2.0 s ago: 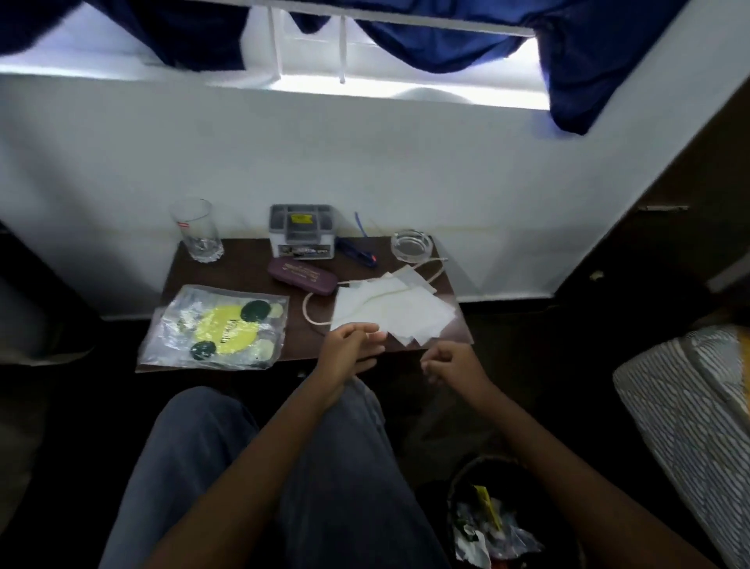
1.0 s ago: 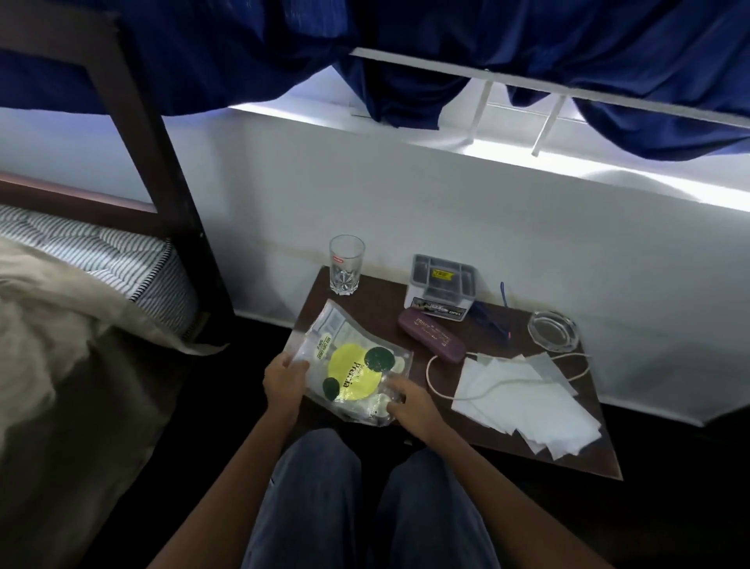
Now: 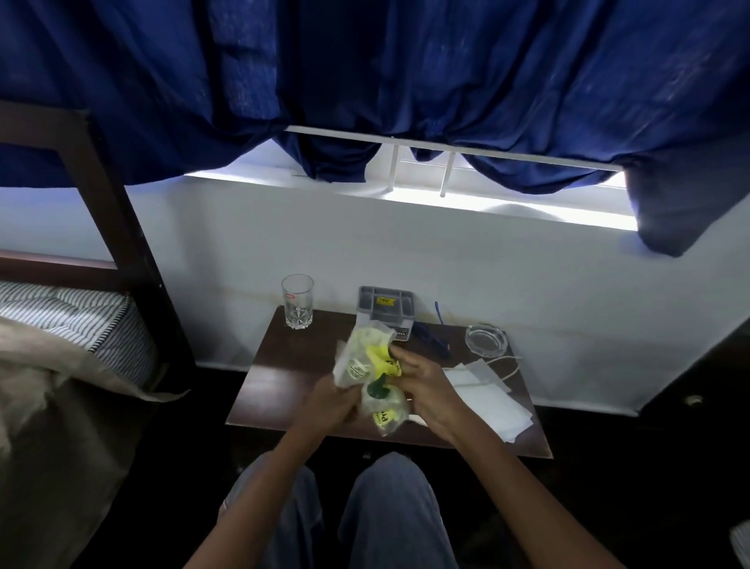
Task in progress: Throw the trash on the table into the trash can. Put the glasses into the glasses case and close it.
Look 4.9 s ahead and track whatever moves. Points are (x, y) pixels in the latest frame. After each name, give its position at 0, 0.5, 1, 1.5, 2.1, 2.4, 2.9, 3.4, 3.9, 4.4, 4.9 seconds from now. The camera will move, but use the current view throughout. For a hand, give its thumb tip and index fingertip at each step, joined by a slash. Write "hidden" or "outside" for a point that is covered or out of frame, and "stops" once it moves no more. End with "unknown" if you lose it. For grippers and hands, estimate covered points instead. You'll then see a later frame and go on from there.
clear plastic bag with yellow and green print: (373, 373) (407, 394) (432, 399) (575, 505) outside outside outside outside hidden hidden hidden
maroon glasses case: (378, 352) (378, 352) (378, 352) (378, 352) (378, 352) (378, 352) (378, 352) (378, 352) (378, 352) (366, 341) (328, 345)
left hand: (363, 384)/(365, 390) (408, 428)/(402, 360) (412, 399)/(421, 383) (558, 483)/(563, 464) outside outside outside (477, 433)/(494, 431) (345, 370)/(357, 363) (333, 360)/(341, 352) (320, 340)/(322, 346)
right hand: (384, 383)/(384, 350) (407, 382)/(402, 382) (434, 429)/(429, 362) (567, 497)/(560, 479) outside outside outside (510, 478)/(502, 473) (388, 364)/(380, 359) (369, 353)/(375, 331) (335, 349)/(330, 336)

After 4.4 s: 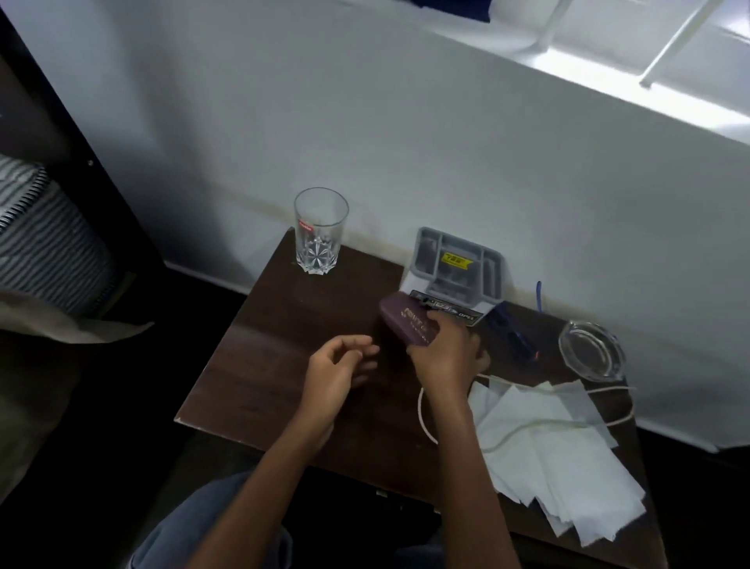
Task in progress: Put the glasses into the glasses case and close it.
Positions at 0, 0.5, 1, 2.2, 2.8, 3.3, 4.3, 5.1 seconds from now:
maroon glasses case: (412, 321) (355, 328) (338, 350) (387, 323) (364, 335) (338, 384) (344, 400) (344, 400)
blue sunglasses: (514, 332) (514, 332) (514, 332) (514, 332) (514, 332) (514, 332) (509, 332) (521, 286)
left hand: (356, 350)/(372, 340) (343, 320)/(343, 323) (338, 321)/(316, 338) (327, 343)/(336, 328) (309, 334)/(315, 311) (293, 413)/(284, 396) (319, 330)/(328, 331) (305, 323)/(321, 320)
right hand: (416, 344)/(430, 310) (364, 344)/(361, 317) (355, 344)/(352, 348) (433, 331)/(428, 326) (426, 309)/(417, 315) (385, 331)/(399, 360) (533, 350)/(546, 339) (544, 313)/(555, 304)

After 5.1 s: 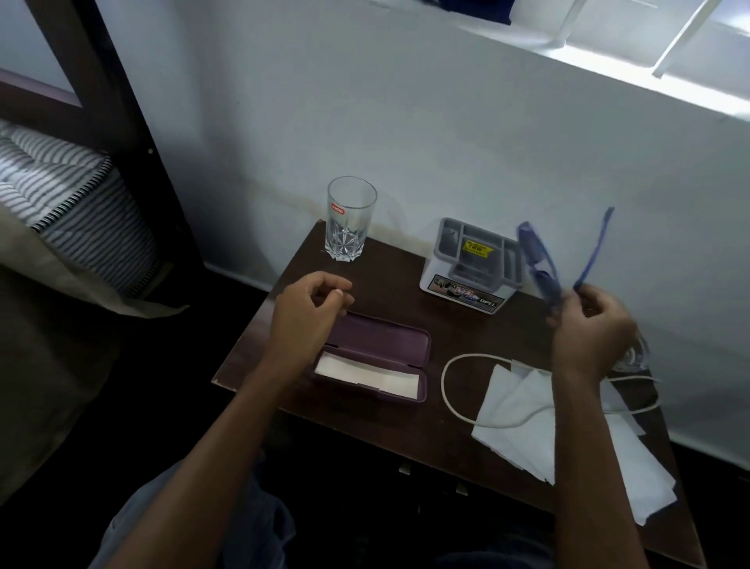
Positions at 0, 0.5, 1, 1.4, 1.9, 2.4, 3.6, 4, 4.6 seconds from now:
maroon glasses case: (375, 357) (375, 357) (375, 357) (375, 357) (375, 357) (375, 357) (380, 321) (381, 321) (382, 307)
blue sunglasses: (543, 266) (390, 290) (365, 308) (368, 311) (361, 367) (366, 389) (363, 349) (365, 346) hidden
left hand: (338, 291)/(353, 286) (370, 315)/(356, 247) (367, 333)/(364, 259) (362, 308)/(358, 294) (334, 340)/(330, 335) (335, 363)/(331, 359) (319, 313)/(334, 297) (314, 284)/(334, 296) (339, 299)/(326, 282)
right hand: (567, 288)/(577, 282) (450, 280)/(443, 271) (430, 299)/(418, 293) (434, 291)/(421, 292) (421, 360)/(416, 354) (416, 377)/(412, 374) (447, 331)/(429, 308) (448, 300)/(433, 303) (431, 312)/(431, 311)

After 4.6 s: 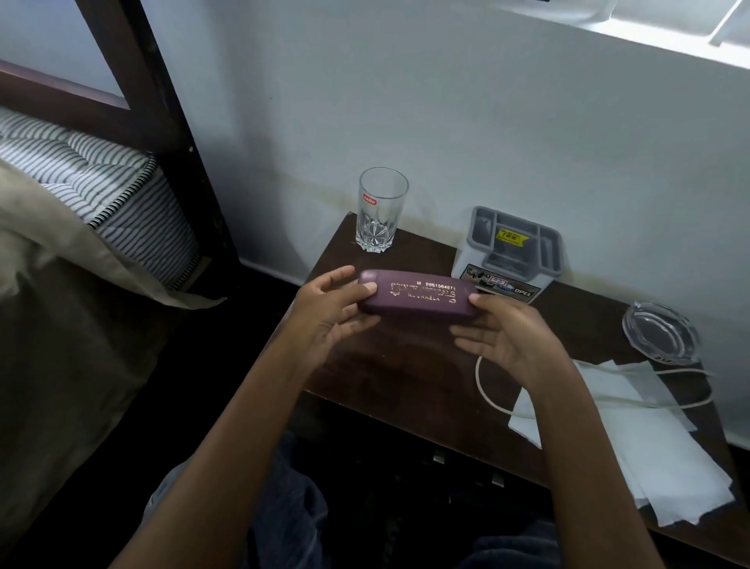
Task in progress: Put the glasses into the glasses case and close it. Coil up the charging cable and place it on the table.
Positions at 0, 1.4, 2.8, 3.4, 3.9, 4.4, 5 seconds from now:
maroon glasses case: (420, 294) (515, 303) (503, 324) stops
white charging cable: (600, 398) (600, 398) (602, 384) (652, 377) outside (552, 401) (550, 521)
left hand: (375, 289)/(360, 272) (450, 304)/(446, 282) (600, 342)/(595, 337) (616, 433)/(633, 422) (382, 425)/(395, 393) (414, 483)/(454, 543) outside/(362, 461)
right hand: (467, 301)/(466, 301) (544, 326)/(528, 323) (659, 415)/(628, 415) outside outside (632, 480)/(568, 483) (549, 547)/(530, 559)

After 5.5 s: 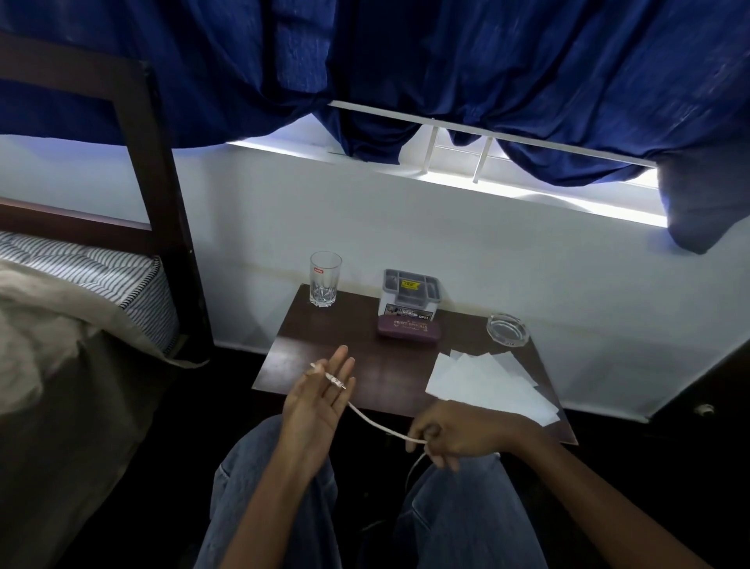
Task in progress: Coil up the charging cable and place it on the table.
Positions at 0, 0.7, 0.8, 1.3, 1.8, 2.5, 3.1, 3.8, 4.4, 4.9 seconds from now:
white charging cable: (384, 427) (402, 399) (396, 405) (380, 380) (335, 412) (398, 426) (359, 382) (346, 409) (396, 425) (349, 377)
left hand: (324, 366)/(332, 362) (399, 411)/(416, 417) (397, 410)/(415, 414) (355, 373)/(359, 373) (293, 365)/(300, 368) (395, 403)/(403, 418) (332, 369)/(334, 370) (328, 369)/(336, 376) (389, 388)/(393, 417) (323, 364)/(329, 368)
right hand: (432, 443)/(413, 452) (411, 384)/(399, 385) (412, 383)/(401, 381) (403, 404)/(401, 428) (393, 440)/(386, 438) (403, 387)/(397, 382) (391, 413)/(380, 436) (391, 421)/(380, 418) (405, 383)/(401, 383) (392, 419)/(401, 421)

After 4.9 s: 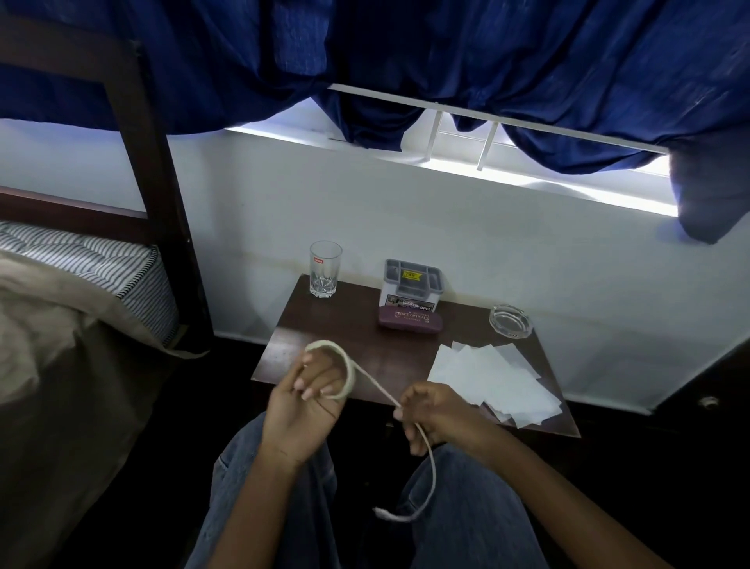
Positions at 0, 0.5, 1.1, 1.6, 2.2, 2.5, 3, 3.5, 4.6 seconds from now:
white charging cable: (348, 370) (329, 392) (393, 430) (367, 393) (360, 381) (356, 377) (375, 384) (376, 385) (406, 436)
left hand: (322, 356)/(328, 360) (308, 356)/(316, 361) (393, 399)/(406, 429) (357, 363)/(364, 383) (339, 356)/(347, 368) (339, 356)/(349, 370) (361, 361)/(364, 380) (361, 362)/(369, 379) (406, 401)/(406, 425)
right hand: (392, 412)/(401, 414) (398, 412)/(385, 410) (395, 393)/(389, 392) (451, 381)/(450, 379) (445, 402)/(446, 413) (411, 394)/(415, 379) (389, 363)/(396, 365) (386, 370)/(406, 393) (430, 321)/(420, 307)

